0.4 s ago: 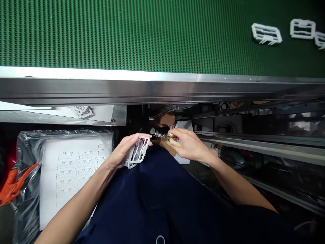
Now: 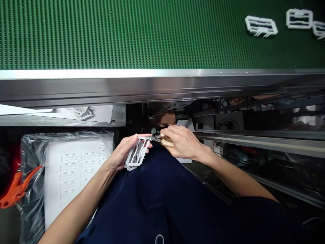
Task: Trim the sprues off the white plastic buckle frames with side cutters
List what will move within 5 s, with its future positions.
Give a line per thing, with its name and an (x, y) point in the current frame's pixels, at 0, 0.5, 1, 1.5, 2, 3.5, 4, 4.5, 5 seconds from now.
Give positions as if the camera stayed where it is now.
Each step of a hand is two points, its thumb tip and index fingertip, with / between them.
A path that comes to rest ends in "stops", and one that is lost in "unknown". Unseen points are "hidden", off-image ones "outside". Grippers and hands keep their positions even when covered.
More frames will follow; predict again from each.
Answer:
side cutters with tan handles: (162, 140) (162, 137) (154, 135) (167, 128) (164, 133) hidden outside outside (165, 124)
stack of white buckle frames: (133, 156) (132, 157) (127, 145) (129, 144) (131, 144) (132, 139) (135, 152) (138, 140) (128, 149)
white plastic buckle frame: (138, 151) (138, 152) (134, 136) (149, 131) (149, 134) (135, 137) hidden hidden hidden
white plastic buckle frame: (261, 26) (261, 26) (261, 26) (261, 26) (261, 26) (261, 26) (261, 26) (259, 22) (160, 134)
left hand: (139, 135)/(150, 136) (137, 134)/(149, 136) (126, 121)/(138, 118) (123, 118)/(140, 122) (129, 120)/(141, 122) (128, 121)/(136, 119) (139, 131)/(142, 129) (144, 128)/(143, 136) (146, 126)/(148, 134)
right hand: (165, 142)/(163, 137) (164, 139)/(166, 140) (144, 145)/(149, 142) (155, 139)/(160, 136) (156, 143)/(158, 139) unknown

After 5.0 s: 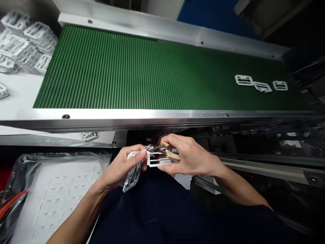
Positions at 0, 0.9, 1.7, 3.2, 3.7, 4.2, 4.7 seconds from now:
side cutters with tan handles: (164, 151) (175, 146) (180, 146) (159, 150) (156, 160) (163, 170) (162, 167)
stack of white buckle frames: (132, 172) (128, 173) (132, 176) (139, 152) (132, 164) (137, 164) (139, 166)
white plastic buckle frame: (158, 158) (149, 153) (154, 153) (151, 173) (145, 181) (148, 184) (148, 186)
left hand: (148, 152)/(149, 159) (139, 156)/(136, 161) (143, 160)/(141, 166) (150, 160)/(147, 163) (147, 167)/(144, 172) (150, 168)/(147, 173) (151, 169)/(148, 173)
right hand: (164, 167)/(162, 149) (163, 152)/(167, 149) (172, 147)/(171, 146) (153, 161)/(155, 158) (151, 170)/(152, 164) (171, 169)/(168, 168) (174, 167)/(173, 169)

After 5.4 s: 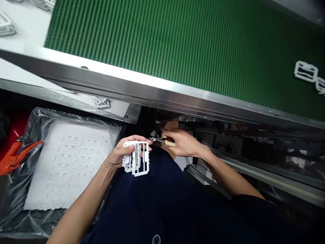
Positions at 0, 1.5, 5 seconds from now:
stack of white buckle frames: (130, 156) (99, 155) hidden
left hand: (136, 148)/(145, 140) (103, 146)/(104, 145) unknown

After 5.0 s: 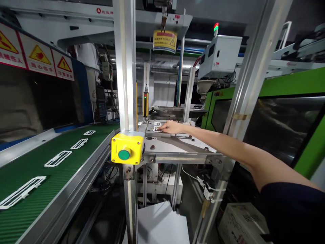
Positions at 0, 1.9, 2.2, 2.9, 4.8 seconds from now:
white plastic buckle frame: (21, 192) (21, 192) (15, 195) outside hidden
right hand: (165, 131)/(158, 131) outside outside unknown

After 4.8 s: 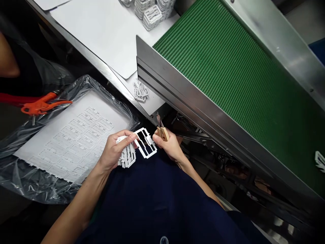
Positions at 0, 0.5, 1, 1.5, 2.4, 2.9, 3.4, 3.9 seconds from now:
side cutters with tan handles: hidden (165, 134) (161, 136) (164, 144) (171, 153) (173, 137) (172, 142) (174, 142)
stack of white buckle frames: (126, 152) (129, 152) (135, 141) (135, 154) (144, 153) (141, 150) (140, 158) (144, 159)
white plastic buckle frame: (145, 143) (157, 153) (158, 157) (157, 165) (161, 169) (159, 162) (162, 154) (162, 156)
left hand: (136, 136)/(136, 140) (148, 140)/(147, 144) (151, 144)/(148, 148) (151, 149)/(152, 154) (157, 150)/(154, 156) (156, 145)/(153, 150) (156, 141)/(161, 139) (152, 143)/(162, 140)

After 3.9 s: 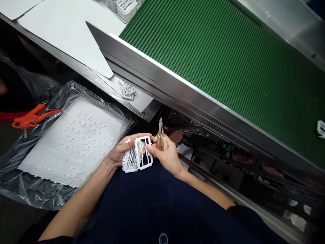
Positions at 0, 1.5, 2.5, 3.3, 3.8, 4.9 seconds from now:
side cutters with tan handles: (161, 136) (161, 143) (167, 129) (151, 131) (137, 127) hidden
stack of white buckle frames: (131, 158) (130, 159) (131, 146) (132, 139) (120, 136) outside
white plastic buckle frame: (144, 152) (136, 156) (148, 139) (135, 136) hidden hidden
left hand: (136, 140)/(150, 136) (132, 143)/(147, 140) (144, 128)/(141, 131) (126, 118)/(137, 120) (118, 116)/(123, 112) outside
right hand: (147, 147)/(152, 141) (164, 147)/(163, 145) (160, 138)/(159, 134) (141, 141)/(146, 135) (127, 137)/(132, 132) unknown

